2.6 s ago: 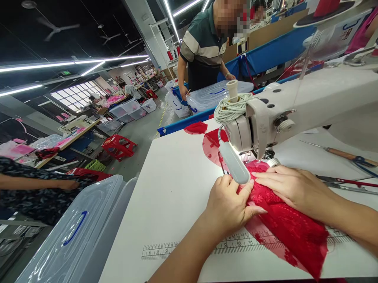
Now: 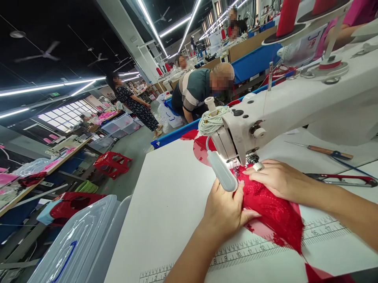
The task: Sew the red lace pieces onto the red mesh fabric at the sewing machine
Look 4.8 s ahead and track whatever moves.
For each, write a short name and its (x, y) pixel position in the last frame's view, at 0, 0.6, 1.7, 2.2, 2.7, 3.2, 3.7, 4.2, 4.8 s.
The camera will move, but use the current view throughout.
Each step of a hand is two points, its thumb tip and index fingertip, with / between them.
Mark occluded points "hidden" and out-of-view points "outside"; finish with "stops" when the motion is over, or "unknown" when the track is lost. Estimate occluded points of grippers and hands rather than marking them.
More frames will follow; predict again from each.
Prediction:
red lace and mesh fabric: (269, 206) (268, 208) (262, 201) (262, 202) (262, 202) (262, 200) (257, 197) (258, 203) (258, 198)
left hand: (268, 215)/(246, 186) (269, 219)/(249, 191) (265, 213)/(243, 180) (262, 212)/(245, 183) (252, 207)/(245, 186) (248, 202)/(242, 189) (212, 154)/(210, 146) (256, 225)/(252, 235) (250, 209)/(254, 215)
right hand: (261, 177)/(248, 184) (266, 188)/(249, 192) (260, 179)/(249, 186) (260, 179)/(246, 183) (259, 180)/(245, 183) (258, 180)/(248, 187) (262, 174)/(245, 181) (264, 179)/(250, 190) (281, 200)/(269, 201)

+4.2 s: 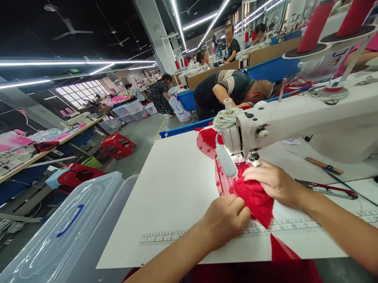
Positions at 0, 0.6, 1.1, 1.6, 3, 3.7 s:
red lace and mesh fabric: (251, 195) (251, 192) (252, 192) (252, 172) stops
left hand: (246, 211)/(241, 220) (243, 200)/(245, 205) (234, 193)/(241, 196) (244, 170)/(238, 178) (236, 179)/(234, 179) (236, 177)/(232, 178)
right hand: (260, 177)/(246, 184) (271, 197)/(260, 196) (256, 188)/(254, 192) (261, 171)/(257, 164) (268, 159)/(264, 166) (267, 160)/(262, 165)

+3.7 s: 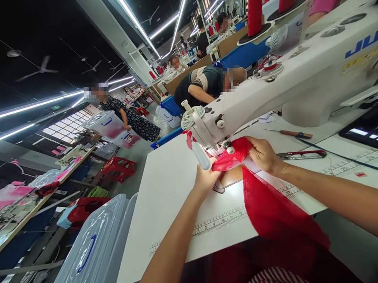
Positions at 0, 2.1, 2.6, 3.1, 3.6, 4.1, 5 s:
red lace and mesh fabric: (233, 158) (235, 175) (235, 174) (234, 174) (238, 174) (236, 173) (233, 164)
left hand: (222, 168)/(218, 170) (241, 195)/(229, 168) (241, 189)/(227, 167) (240, 190)/(226, 167) (245, 194)/(227, 168) (242, 190)/(225, 165) (215, 171)/(224, 171)

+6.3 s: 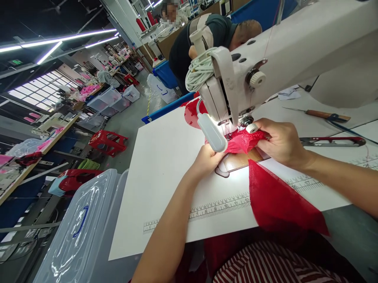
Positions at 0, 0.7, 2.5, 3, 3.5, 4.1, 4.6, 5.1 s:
red lace and mesh fabric: (241, 142) (241, 141) (245, 161) (243, 159) (245, 157) (244, 155) (244, 157) (239, 144)
left hand: (231, 150)/(229, 157) (226, 148)/(229, 154) (258, 190)/(239, 154) (257, 185)/(237, 150) (257, 184)/(236, 150) (256, 185)/(236, 152) (250, 172)/(235, 150) (222, 149)/(231, 155)
right hand: (256, 137)/(251, 136) (248, 134)/(252, 137) (258, 154)/(239, 155) unknown

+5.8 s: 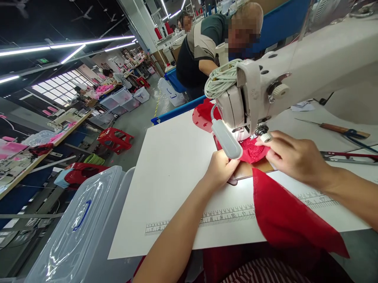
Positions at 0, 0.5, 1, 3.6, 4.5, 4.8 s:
red lace and mesh fabric: (250, 151) (248, 151) (249, 157) (252, 161) stops
left hand: (238, 157)/(237, 165) (249, 165)/(248, 164) (241, 164)/(246, 172) (266, 196)/(251, 162) (258, 184)/(247, 157) (261, 188)/(245, 158)
right hand: (272, 148)/(258, 147) (259, 150)/(251, 152) (255, 161)/(247, 161) (268, 158)/(253, 161) (266, 155)/(255, 160) unknown

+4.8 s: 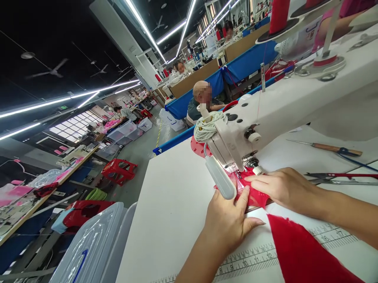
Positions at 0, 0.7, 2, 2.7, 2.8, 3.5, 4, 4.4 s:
red lace and mesh fabric: (253, 191) (252, 190) (248, 179) (248, 181) (249, 182) (248, 185) (248, 182) (247, 182)
left hand: (270, 225)/(248, 188) (263, 216)/(245, 185) (244, 190)/(244, 203) (247, 196)/(248, 206) (249, 199)/(248, 208) (286, 241)/(254, 195) (280, 233)/(250, 191) (282, 237)/(246, 189)

